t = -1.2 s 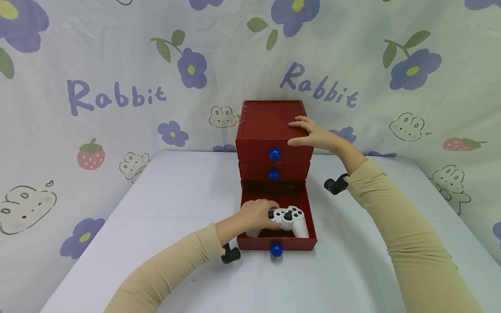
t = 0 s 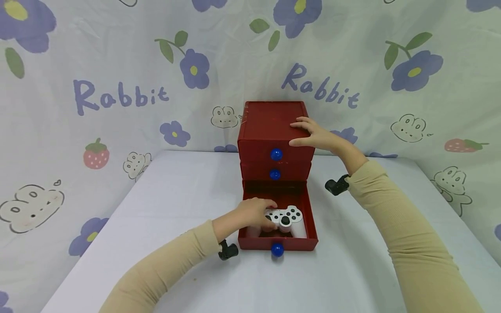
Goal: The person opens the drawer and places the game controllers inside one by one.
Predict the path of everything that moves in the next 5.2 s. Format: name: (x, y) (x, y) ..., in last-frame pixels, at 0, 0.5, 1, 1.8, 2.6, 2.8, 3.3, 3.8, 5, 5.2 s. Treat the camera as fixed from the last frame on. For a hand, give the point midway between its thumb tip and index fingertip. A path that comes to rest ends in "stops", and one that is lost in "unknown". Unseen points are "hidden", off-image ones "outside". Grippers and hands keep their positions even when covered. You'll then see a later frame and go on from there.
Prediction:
red drawer with blue knob: (277, 226) (277, 226) (277, 226) (278, 225) (277, 216) (276, 214) (277, 207) (276, 202) (275, 189) (275, 188)
left hand: (269, 219) (271, 215) (270, 257) (275, 256) (275, 244) (275, 241) (274, 232) (275, 224) (271, 197) (272, 194)

